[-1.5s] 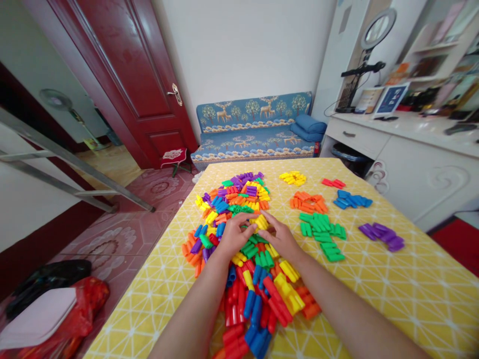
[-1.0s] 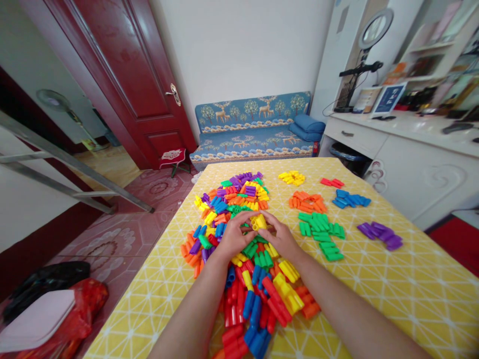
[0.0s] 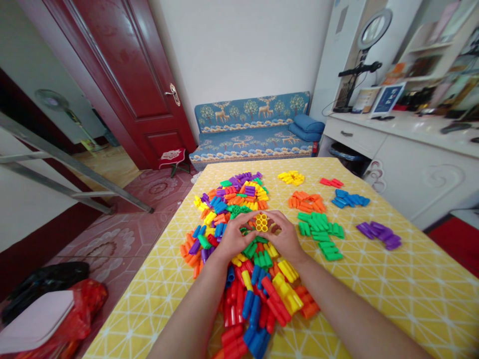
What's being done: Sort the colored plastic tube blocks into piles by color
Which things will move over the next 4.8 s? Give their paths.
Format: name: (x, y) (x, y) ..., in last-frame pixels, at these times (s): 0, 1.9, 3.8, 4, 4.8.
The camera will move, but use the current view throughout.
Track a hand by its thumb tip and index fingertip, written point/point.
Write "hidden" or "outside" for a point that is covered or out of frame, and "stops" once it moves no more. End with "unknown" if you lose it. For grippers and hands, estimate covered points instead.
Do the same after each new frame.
yellow tube block: (259, 223) (249, 220) stops
left hand: (259, 232)/(261, 212) (252, 225)/(252, 211) stops

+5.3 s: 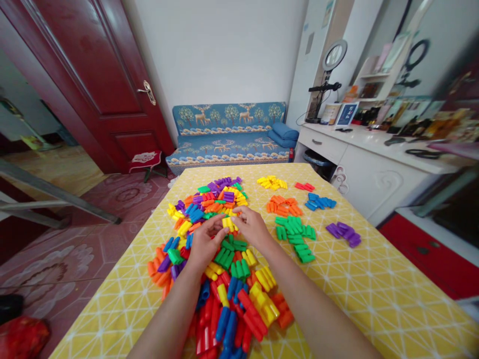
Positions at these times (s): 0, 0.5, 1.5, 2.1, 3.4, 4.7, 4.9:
yellow tube block: (229, 223) (228, 223) (250, 207) (271, 176) hidden hidden hidden
heap of mixed-color tube blocks: (219, 259) (219, 259) (219, 259) (219, 259) (219, 259) (209, 267) (210, 265)
left hand: (229, 229)/(227, 216) (227, 226)/(226, 218) (228, 229)/(232, 227) (229, 229)/(232, 228) (229, 230)/(231, 227) (218, 219)/(228, 219) (201, 209)/(220, 214)
right hand: (233, 219)/(231, 216) (225, 234)/(223, 214) (246, 213)/(248, 200) (267, 181)/(272, 173) (267, 265)/(263, 238) (237, 231)/(237, 217) (241, 227)/(237, 219)

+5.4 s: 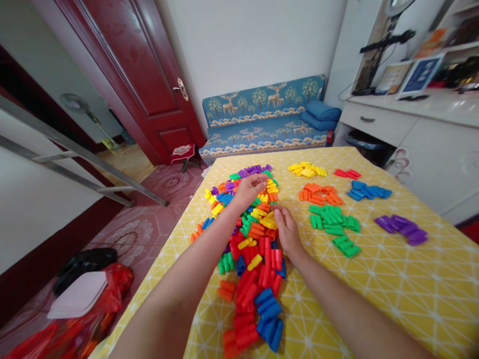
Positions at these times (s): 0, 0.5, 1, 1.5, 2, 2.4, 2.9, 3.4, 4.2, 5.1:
yellow tube block: hidden hidden hidden hidden hidden hidden (268, 197) (282, 206) hidden (315, 172)
yellow tube block: hidden hidden hidden hidden hidden hidden (262, 203) (249, 205) hidden hidden
left hand: (267, 184)/(270, 179) (277, 192)/(276, 182) (271, 204)/(271, 195) (270, 236)/(276, 219) (263, 215)/(263, 203) (250, 200)/(256, 191) (265, 199)/(269, 200) (252, 210)/(253, 200) (263, 222)/(261, 209) (263, 222)/(260, 209)
right hand: (277, 211)/(272, 207) (278, 209)/(272, 206) (284, 209)/(278, 204) (277, 210)/(275, 203) (274, 213)/(263, 214) (277, 211)/(266, 216) (277, 210)/(274, 205) (282, 210)/(283, 202) (291, 246)/(284, 227) (311, 176)/(317, 174)

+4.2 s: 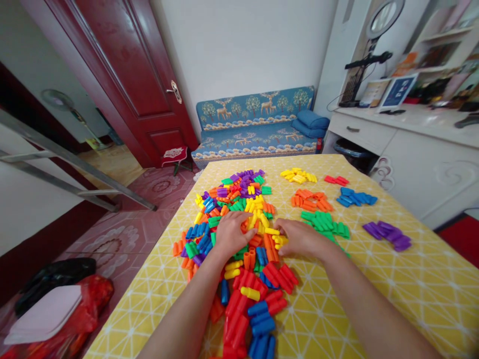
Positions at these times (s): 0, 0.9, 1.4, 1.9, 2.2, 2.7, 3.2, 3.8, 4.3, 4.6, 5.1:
orange tube block: (270, 209) (270, 209) (270, 209) (270, 209) (273, 214) (277, 220) (277, 229) (322, 202) (327, 204) (327, 204) hidden
right hand: (283, 254)/(276, 234) (303, 182)/(309, 180) (310, 186)/(313, 178) (272, 224)/(267, 200) (270, 225)/(259, 211) (279, 221)/(277, 213) (274, 231)/(274, 222) (318, 206)/(321, 200) (333, 209)/(332, 202) (331, 208)/(330, 202) (308, 207)/(306, 200)

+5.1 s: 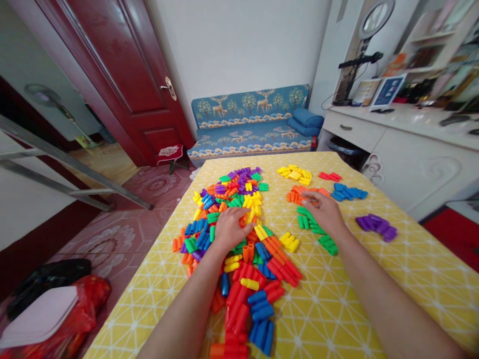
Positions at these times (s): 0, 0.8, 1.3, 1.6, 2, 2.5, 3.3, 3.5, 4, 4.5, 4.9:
green tube block: (268, 231) (268, 234) (270, 231) (284, 222) (293, 218) (294, 216) hidden hidden hidden hidden hidden
yellow triple tube block: (290, 241) (290, 241) (290, 241) (290, 241) (290, 241) (284, 242) (277, 204) (276, 201) (277, 191) (282, 179) (284, 178)
right hand: (303, 202)/(301, 196) (269, 240)/(262, 227) (272, 232)/(265, 226) (285, 218)/(281, 214) (293, 219)/(290, 216) (292, 253)/(280, 237) (284, 208)/(280, 201) (270, 216)/(269, 211) (276, 200)/(274, 200) (279, 189)/(279, 188) (277, 192)/(279, 191)

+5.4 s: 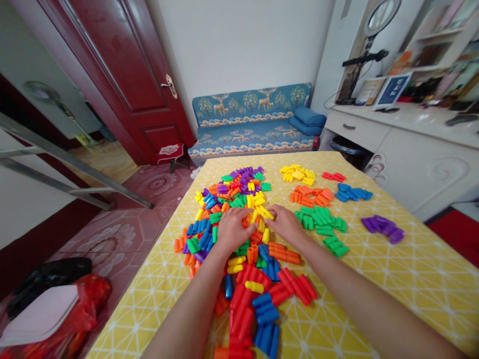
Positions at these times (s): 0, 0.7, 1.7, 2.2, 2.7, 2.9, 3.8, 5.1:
orange tube block: (292, 257) (292, 258) (278, 210) (326, 189) (317, 194) hidden hidden hidden
yellow tube block: (266, 213) (276, 213) stops
left hand: (257, 223)/(254, 211) (256, 223)/(254, 212) (252, 216)/(254, 218) (253, 216)/(253, 216) (253, 216)/(253, 215) (250, 215)/(253, 214) (252, 217)/(256, 213) (256, 222)/(257, 216)
right hand: (267, 220)/(267, 212) (281, 256)/(275, 244) (272, 209)/(273, 213) (322, 191)/(332, 184) (320, 186)/(320, 186) (313, 190)/(315, 187) (268, 215)/(262, 208) (270, 238)/(266, 213)

